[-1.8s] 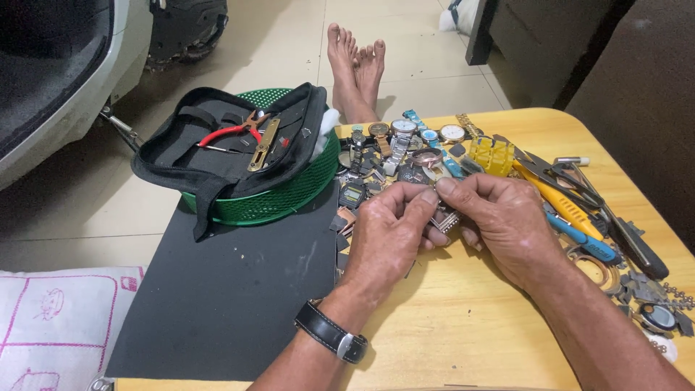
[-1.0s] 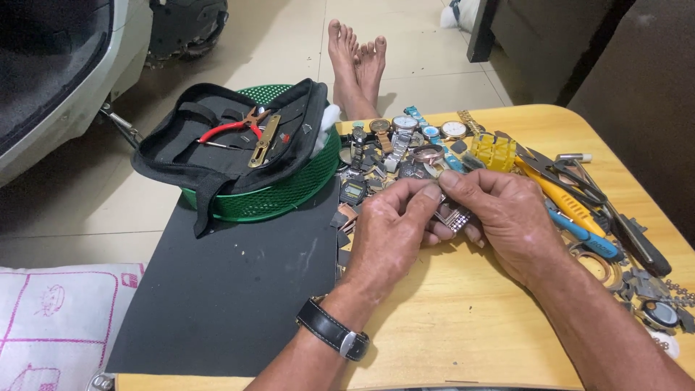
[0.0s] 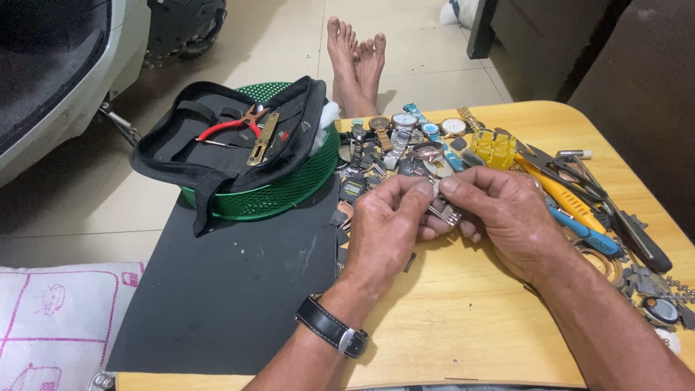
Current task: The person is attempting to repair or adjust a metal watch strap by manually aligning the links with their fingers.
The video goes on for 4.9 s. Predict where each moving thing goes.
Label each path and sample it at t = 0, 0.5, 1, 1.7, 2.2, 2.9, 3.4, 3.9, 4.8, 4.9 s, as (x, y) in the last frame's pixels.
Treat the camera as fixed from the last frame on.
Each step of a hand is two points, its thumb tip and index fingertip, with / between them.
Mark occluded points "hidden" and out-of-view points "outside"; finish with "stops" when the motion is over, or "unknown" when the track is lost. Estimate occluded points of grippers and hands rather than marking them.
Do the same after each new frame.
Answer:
silver rectangular watch with metal link strap: (442, 207) (433, 196) (438, 196) (437, 193) (436, 195) (435, 190) (444, 194) (441, 192) (448, 185) (446, 185)
left hand: (427, 192)/(435, 192) (420, 187)/(426, 182) (425, 191)/(429, 185) (421, 188)/(427, 186) (422, 191)/(426, 188) (421, 190)/(426, 175) (437, 204)/(437, 183) (430, 199)/(429, 175) (430, 206)/(437, 178) (425, 210)/(433, 181)
right hand: (453, 189)/(447, 193) (450, 188)/(447, 193) (454, 183)/(450, 191) (449, 201)/(444, 186) (451, 196)/(446, 190) (447, 197)/(439, 179) (465, 180)/(460, 157) (461, 185)/(456, 161) (448, 196)/(452, 165) (450, 196)/(451, 165)

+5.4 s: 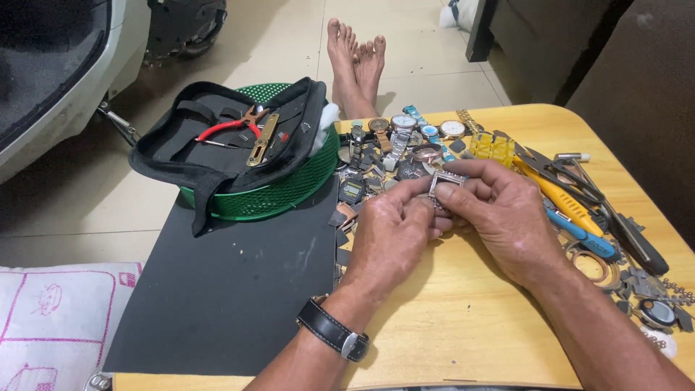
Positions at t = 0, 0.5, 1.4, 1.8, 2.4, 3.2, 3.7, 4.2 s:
silver rectangular watch with metal link strap: (443, 188) (438, 190) (437, 187) (444, 190) (453, 207) (449, 208) (438, 202) (438, 200)
left hand: (426, 208)/(432, 181) (423, 205)/(432, 180) (421, 202)/(426, 175) (437, 199)/(442, 195) (442, 205)/(437, 175) (434, 200)/(427, 198) (429, 194)/(420, 189) (430, 198)/(427, 185)
right hand: (452, 192)/(448, 165) (450, 192)/(449, 165) (454, 188)/(452, 163) (460, 184)/(465, 166) (462, 183)/(455, 182) (461, 191)/(454, 179) (451, 202)/(443, 178) (455, 198)/(449, 175)

